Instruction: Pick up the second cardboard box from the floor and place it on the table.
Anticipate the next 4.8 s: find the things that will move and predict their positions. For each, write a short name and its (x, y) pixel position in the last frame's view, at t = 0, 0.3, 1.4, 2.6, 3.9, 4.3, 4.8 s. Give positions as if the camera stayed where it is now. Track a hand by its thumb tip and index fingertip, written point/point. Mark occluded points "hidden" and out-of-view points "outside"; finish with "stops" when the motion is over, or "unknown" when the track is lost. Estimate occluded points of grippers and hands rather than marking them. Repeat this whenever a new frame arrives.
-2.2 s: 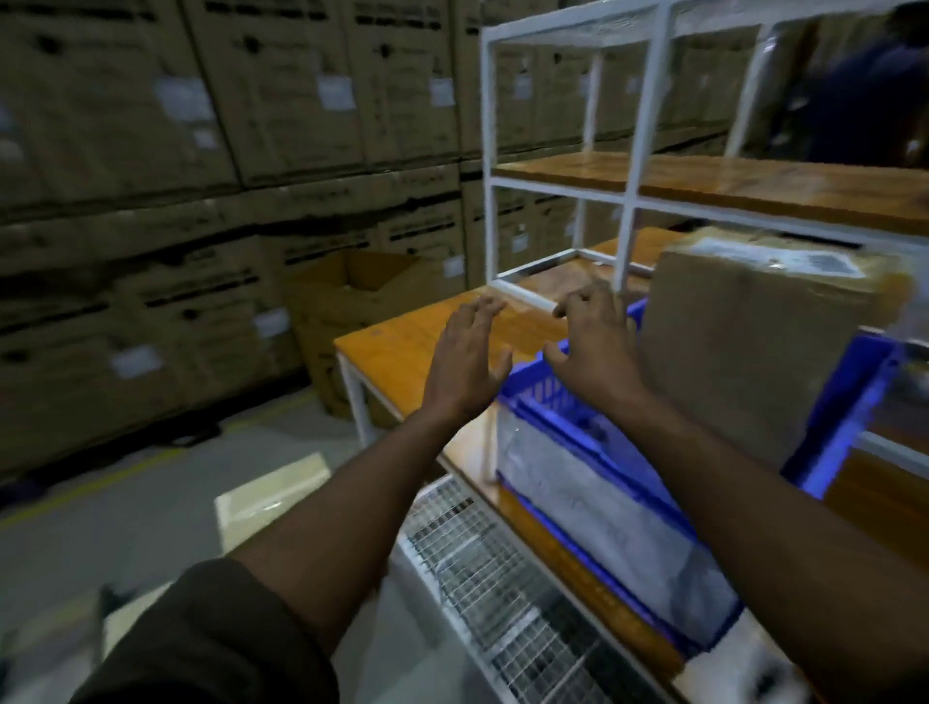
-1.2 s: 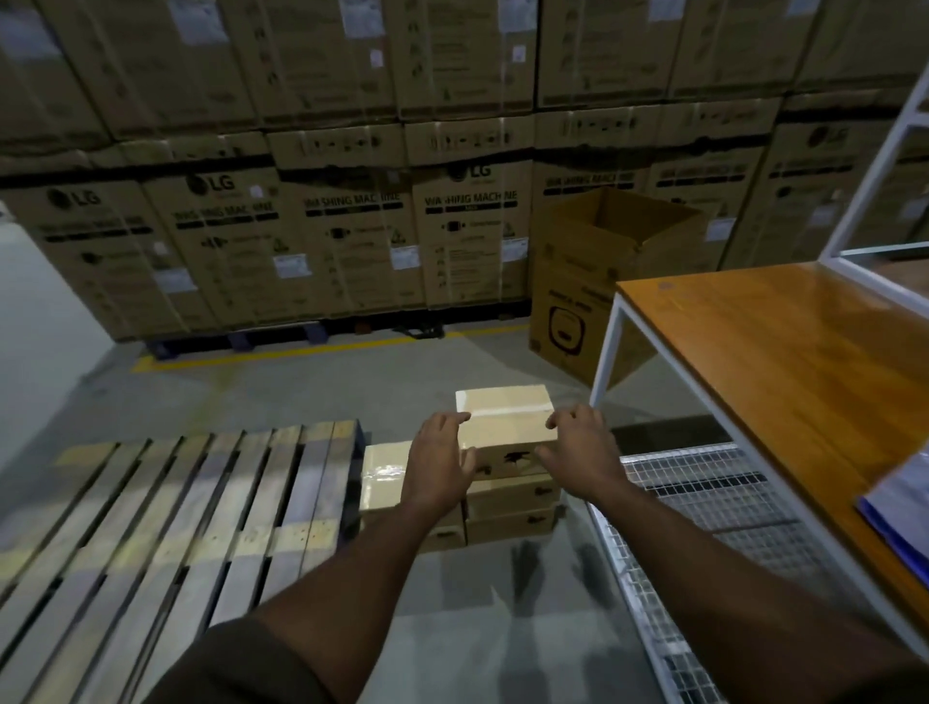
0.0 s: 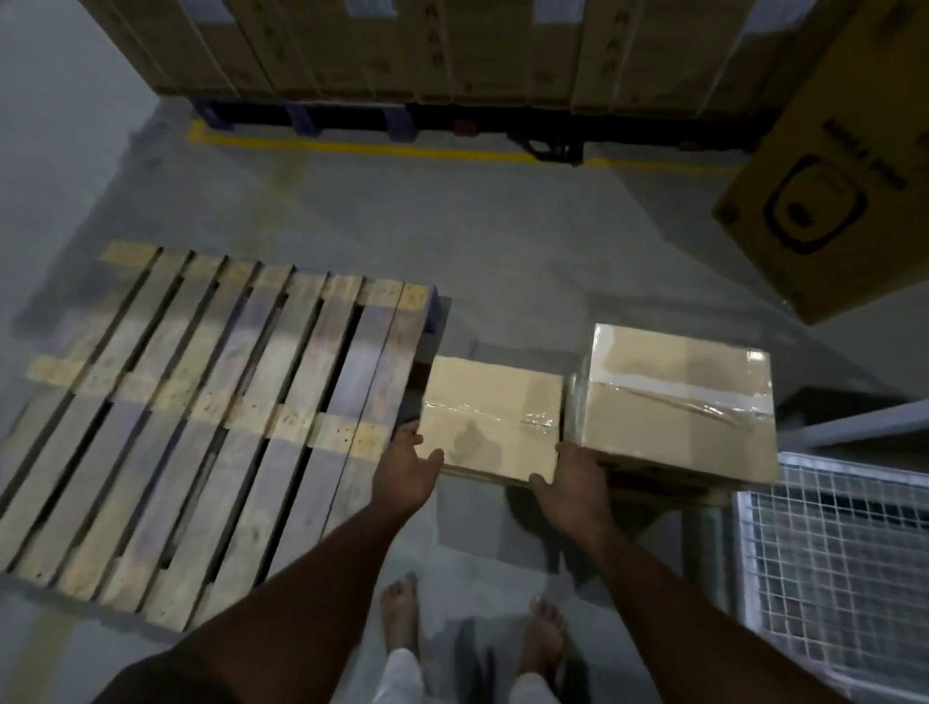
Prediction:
brown PICO cardboard box: (491, 420) (490, 416) (473, 345) hidden hidden hidden hidden
left hand: (443, 450)/(422, 426) (452, 445)/(433, 423) (382, 276)/(378, 298) unknown
right hand: (533, 474)/(557, 449) (525, 456)/(549, 450) (550, 280)/(605, 263) unknown

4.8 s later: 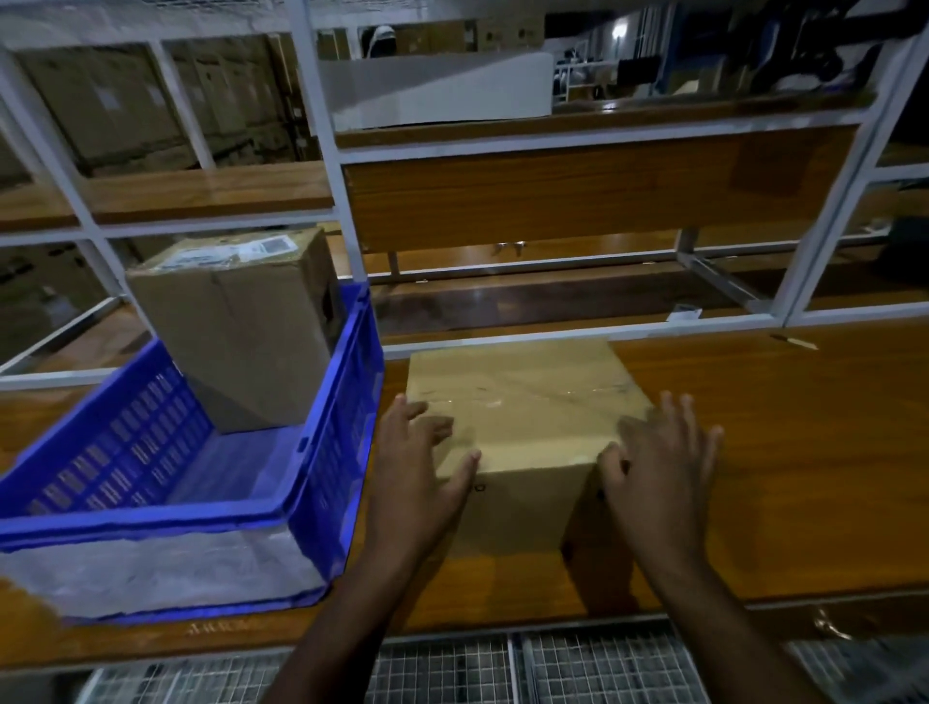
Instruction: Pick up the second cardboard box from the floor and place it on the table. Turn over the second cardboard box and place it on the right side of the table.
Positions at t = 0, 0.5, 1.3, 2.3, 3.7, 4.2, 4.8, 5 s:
brown PICO cardboard box: (520, 440) (535, 429) (535, 429) (520, 442) (520, 404) stops
left hand: (474, 450)/(454, 421) (527, 426)/(515, 419) (503, 395)/(475, 362) (474, 405)/(418, 376) (508, 354)/(472, 329) (492, 344)/(481, 324) (478, 345)/(438, 315) (470, 348)/(436, 319)
right hand: (617, 448)/(624, 425) (545, 424)/(549, 434) (524, 388)/(545, 357) (568, 389)/(611, 370) (524, 354)/(532, 344) (505, 339)/(505, 331) (525, 335)/(550, 310) (540, 332)/(572, 311)

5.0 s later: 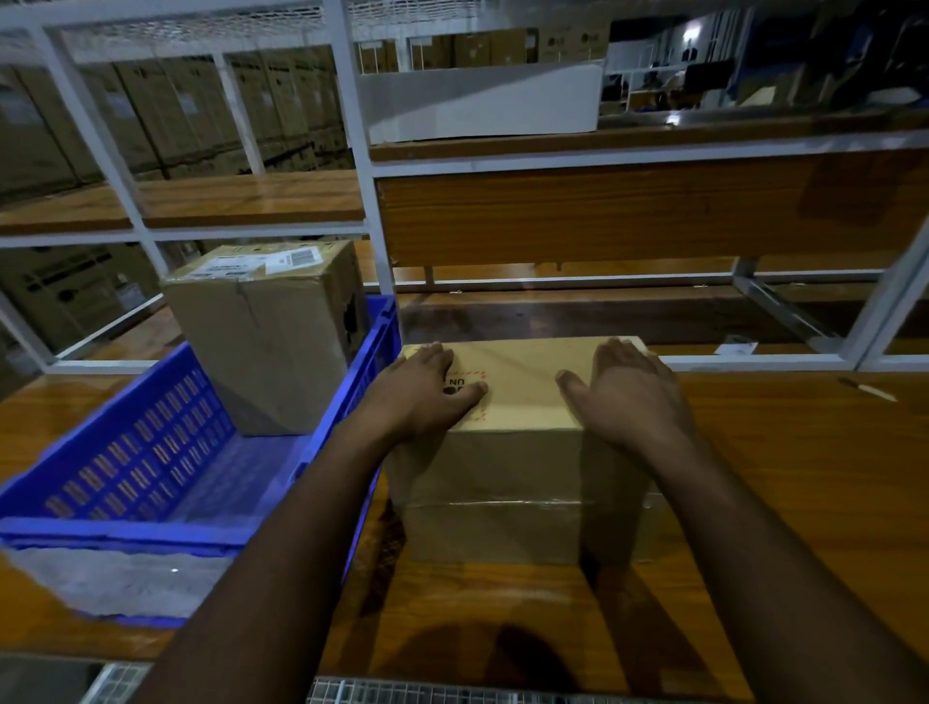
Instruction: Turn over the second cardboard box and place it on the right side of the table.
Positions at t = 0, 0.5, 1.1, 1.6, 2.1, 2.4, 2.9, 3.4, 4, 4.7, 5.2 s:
brown PICO cardboard box: (525, 447) (525, 449) (526, 463) (527, 480) (531, 478) (531, 478) (531, 478) (529, 478) (530, 453) (536, 470) (538, 468)
left hand: (483, 383)/(452, 346) (476, 381)/(417, 351) (454, 463)/(375, 365) (460, 478)/(427, 448) (512, 469)/(482, 407) (503, 443)/(499, 413) (489, 417)/(463, 398) (479, 415)/(417, 377) (460, 430)/(377, 388) (503, 409)/(490, 373) (504, 407)/(497, 367)
right hand: (560, 370)/(600, 348) (580, 365)/(634, 337) (621, 398)/(689, 371) (593, 468)/(622, 455) (540, 436)/(557, 436) (529, 435)/(534, 410) (540, 418)/(557, 398) (583, 414)/(639, 387) (605, 414)/(689, 380) (535, 410)/(544, 415) (508, 395)/(499, 384)

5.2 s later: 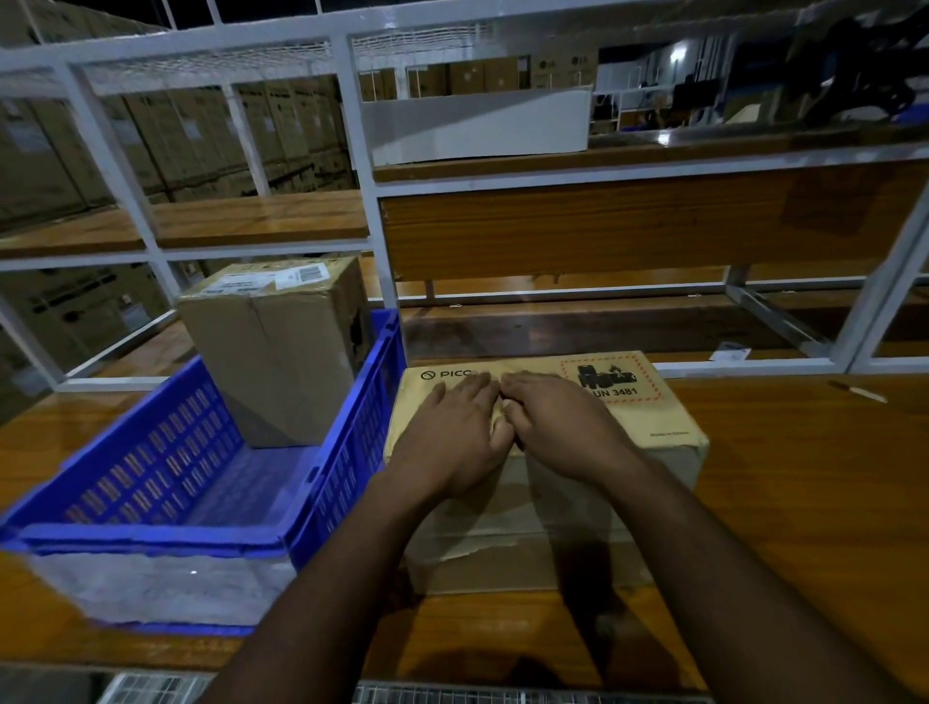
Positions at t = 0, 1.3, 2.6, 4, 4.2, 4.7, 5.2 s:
brown PICO cardboard box: (540, 467) (539, 471) (527, 441) (535, 432) (525, 413) (543, 389) (527, 449)
left hand: (507, 410)/(499, 373) (443, 404)/(386, 392) (481, 384)/(482, 375) (487, 535)/(460, 496) (472, 493)/(455, 463) (406, 354)/(440, 341) (472, 362)/(465, 326)
right hand: (510, 398)/(501, 388) (680, 417)/(686, 418) (573, 367)/(574, 352) (605, 497)/(615, 505) (600, 471)/(610, 459) (656, 314)/(683, 302) (588, 336)/(585, 342)

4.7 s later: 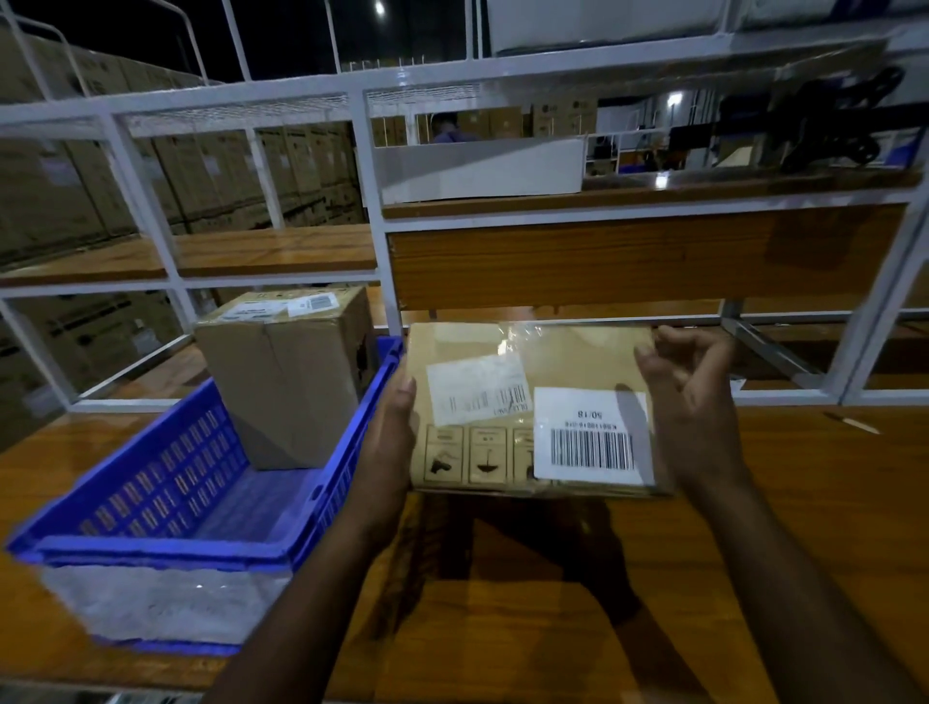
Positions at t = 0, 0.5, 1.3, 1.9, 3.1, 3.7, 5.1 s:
brown PICO cardboard box: (534, 411) (518, 467) (516, 457) (523, 454) (585, 466) (510, 427) (488, 400)
left hand: (409, 377)/(440, 365) (469, 385)/(463, 352) (500, 433)/(477, 380) (391, 463)/(392, 452) (496, 437)/(454, 417) (457, 447)/(451, 412) (494, 444)/(477, 393)
right hand: (636, 343)/(663, 333) (578, 363)/(576, 368) (521, 403)/(527, 383) (516, 404)/(547, 363) (663, 400)/(667, 393) (542, 457)/(581, 407) (487, 432)/(499, 393)

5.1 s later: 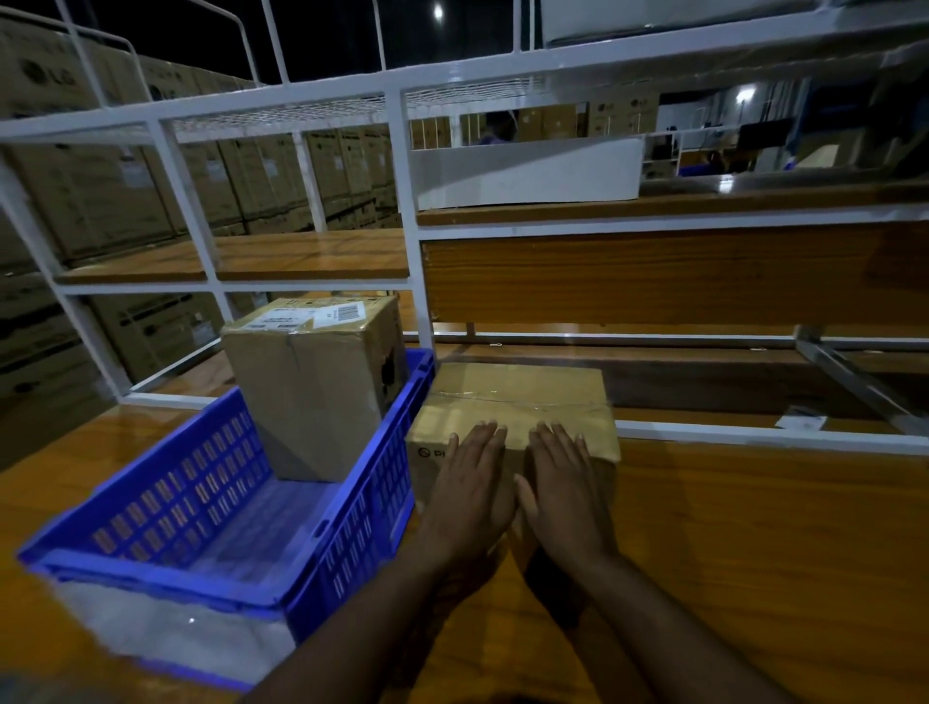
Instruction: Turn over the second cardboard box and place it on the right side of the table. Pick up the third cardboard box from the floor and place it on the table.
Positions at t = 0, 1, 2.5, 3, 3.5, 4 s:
brown PICO cardboard box: (515, 440) (440, 528) hidden hidden hidden hidden
left hand: (522, 485)/(505, 425) outside outside outside outside outside
right hand: (515, 470)/(531, 426) outside outside outside outside outside

